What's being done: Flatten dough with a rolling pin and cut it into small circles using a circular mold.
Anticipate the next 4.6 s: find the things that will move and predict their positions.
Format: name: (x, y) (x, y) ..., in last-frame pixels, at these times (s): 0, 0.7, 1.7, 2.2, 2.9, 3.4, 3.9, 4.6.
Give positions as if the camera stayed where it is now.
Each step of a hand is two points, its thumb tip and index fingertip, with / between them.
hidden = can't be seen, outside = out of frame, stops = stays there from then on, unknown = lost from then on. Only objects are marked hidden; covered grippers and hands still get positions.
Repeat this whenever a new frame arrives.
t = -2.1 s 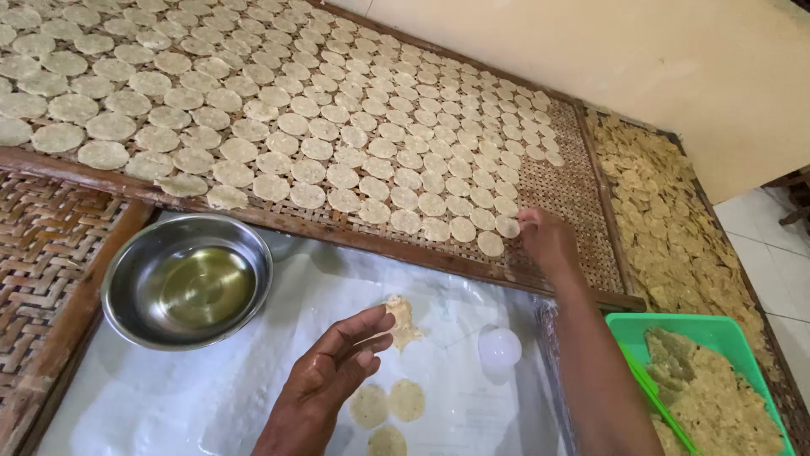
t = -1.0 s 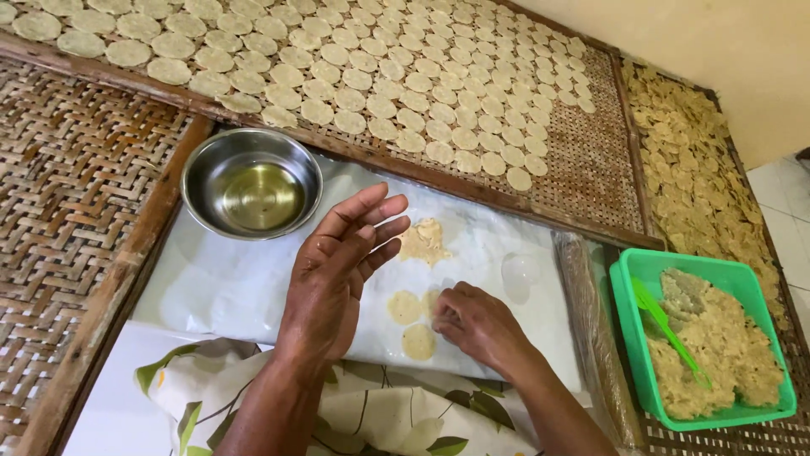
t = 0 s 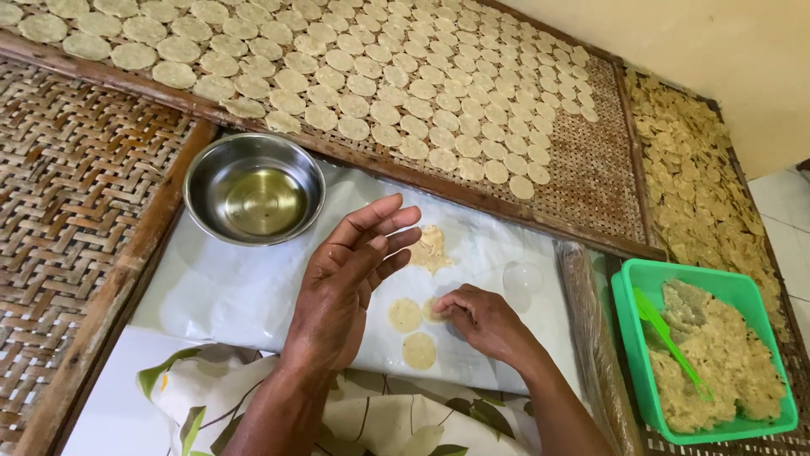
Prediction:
thin dough circle: (434, 310) (431, 314) (461, 297) (465, 285) (514, 251) (537, 192) (542, 195) (543, 195)
right hand: (450, 310)/(440, 309) (435, 309)/(429, 299) (479, 306)/(476, 290) (483, 304)/(483, 270) (529, 256)/(529, 230) (553, 190)/(549, 177) stops

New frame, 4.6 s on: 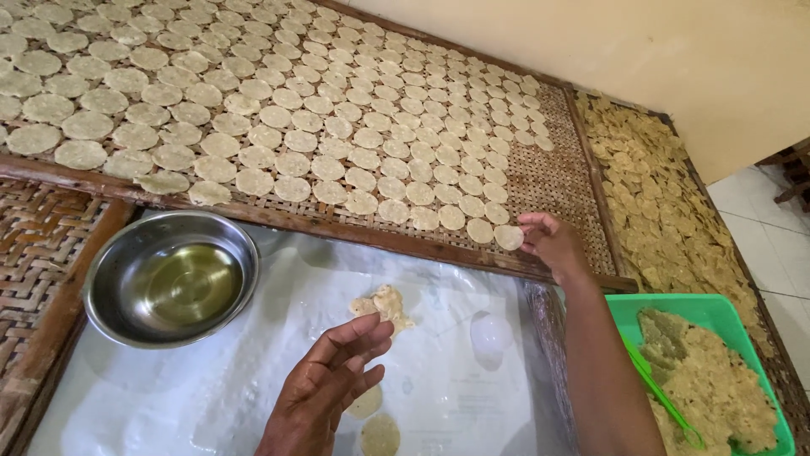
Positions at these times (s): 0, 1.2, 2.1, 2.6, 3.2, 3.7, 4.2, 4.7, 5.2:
thin dough circle: (380, 436) (380, 436) (380, 436) (380, 436) (380, 436) (423, 403) (437, 364) (442, 374) (433, 379)
left hand: (356, 359)/(373, 318) (359, 358)/(373, 320) (353, 350)/(371, 314) (320, 356)/(339, 306) (317, 362)/(337, 315) (355, 366)/(372, 323) (392, 364)/(408, 333) (419, 383)/(420, 342) (424, 380)/(429, 346)
right hand: (525, 230)/(518, 220) (525, 233)/(523, 222) (534, 226)/(532, 219) (443, 348)/(442, 340) outside/(373, 439) (430, 414)/(424, 393) (463, 370)/(459, 361) (462, 371)/(445, 360) (447, 382)/(443, 357)

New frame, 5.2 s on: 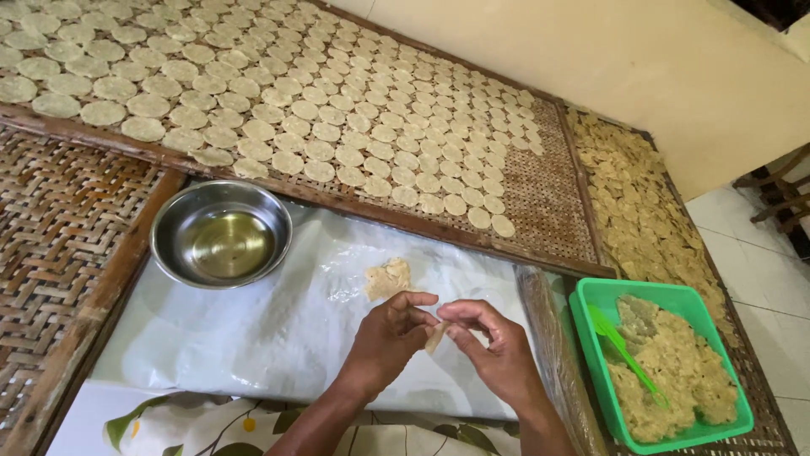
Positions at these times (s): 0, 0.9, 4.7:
thin dough circle: (435, 336) (443, 301) (522, 156)
left hand: (429, 330)/(434, 304) (427, 297)/(438, 294) (346, 305)/(354, 290)
right hand: (450, 330)/(447, 310) (458, 306)/(463, 293) (551, 154)/(552, 140)

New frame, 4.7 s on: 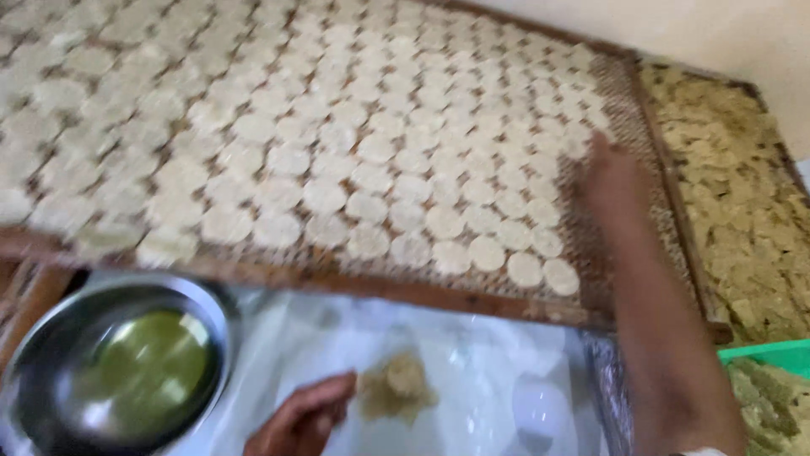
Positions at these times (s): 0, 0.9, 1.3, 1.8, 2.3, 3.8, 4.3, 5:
thin dough circle: hidden outside outside outside (480, 447) (549, 178) (546, 176) (554, 203)
left hand: (321, 418)/(333, 391) (284, 428)/(296, 381) (287, 429)/(299, 381) (287, 440)/(301, 385) (297, 437)/(311, 385) unknown
right hand: (593, 160)/(595, 140) outside outside outside (512, 409)/(504, 385) (562, 176)/(564, 172) (564, 177)/(565, 171) (575, 279)/(572, 265)

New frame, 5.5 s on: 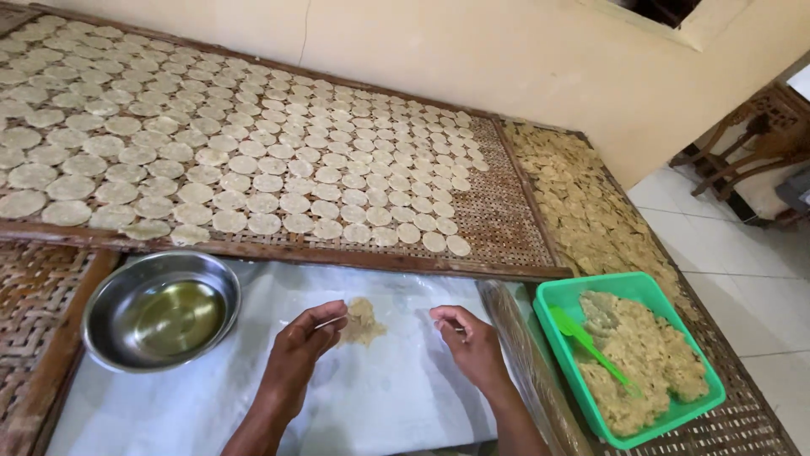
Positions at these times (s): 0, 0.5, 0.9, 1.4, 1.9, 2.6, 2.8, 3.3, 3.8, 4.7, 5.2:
plastic-wrapped wooden rolling pin: (529, 367) (529, 367) (529, 367) (521, 357) (526, 331) (365, 306) (364, 314) (364, 329) (368, 315) (370, 340) (374, 357)
small white circular mold: (459, 326) (459, 317) (459, 309) (481, 300) stops
left hand: (330, 327)/(340, 308) (319, 326)/(328, 301) (322, 333)/(332, 305) (325, 332)/(335, 304) (318, 321)/(325, 291) (335, 274)/(332, 226) (332, 284)/(330, 237) (340, 318)/(328, 276) (340, 286)/(336, 241) (340, 334)/(312, 298) (344, 374)/(319, 330)
right hand: (440, 325)/(435, 313) (414, 319)/(410, 302) (446, 328)/(447, 300) (507, 369)/(528, 326) (523, 385)/(547, 337) (369, 290)/(370, 281) (374, 287)/(371, 279) (382, 311)/(375, 289) (385, 286)/(376, 272) (391, 319)/(385, 292) (398, 357)/(396, 317)

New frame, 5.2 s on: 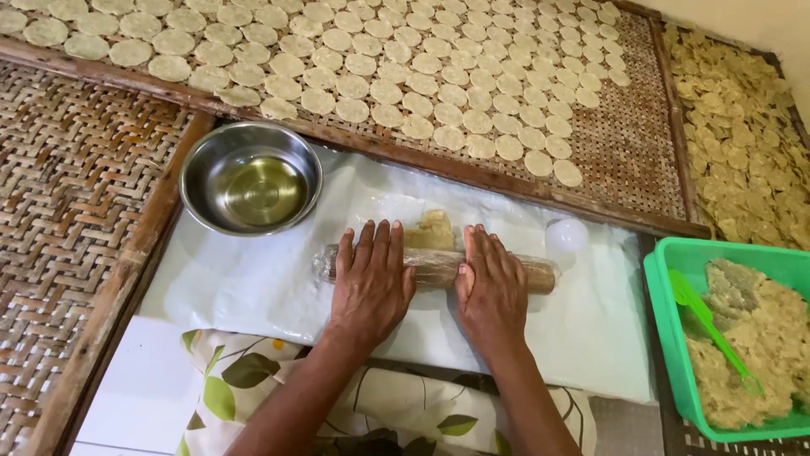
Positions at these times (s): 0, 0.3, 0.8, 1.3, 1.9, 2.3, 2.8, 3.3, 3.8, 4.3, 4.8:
plastic-wrapped wooden rolling pin: (435, 269) (436, 285) (438, 292) (427, 237) (430, 261) (426, 277) (423, 300) (424, 323) (404, 231) (412, 230) (419, 259)
left hand: (410, 269)/(393, 223) (410, 298)/(396, 248) (407, 284)/(401, 238) (405, 206)/(423, 156) (407, 235)/(406, 188) (400, 262)/(387, 219) (398, 297)/(382, 248) (387, 343)/(382, 287) (368, 254)/(374, 205) (400, 244)/(373, 196) (414, 294)/(392, 239)
right hand: (464, 267)/(471, 227) (466, 294)/(477, 253) (462, 317)/(467, 269) (452, 247)/(454, 218) (463, 245)/(456, 220) (458, 268)/(456, 238) (457, 301)/(456, 261) (453, 346)/(459, 300) (442, 234)/(438, 205) (459, 189)/(446, 180) (476, 226)/(464, 204)

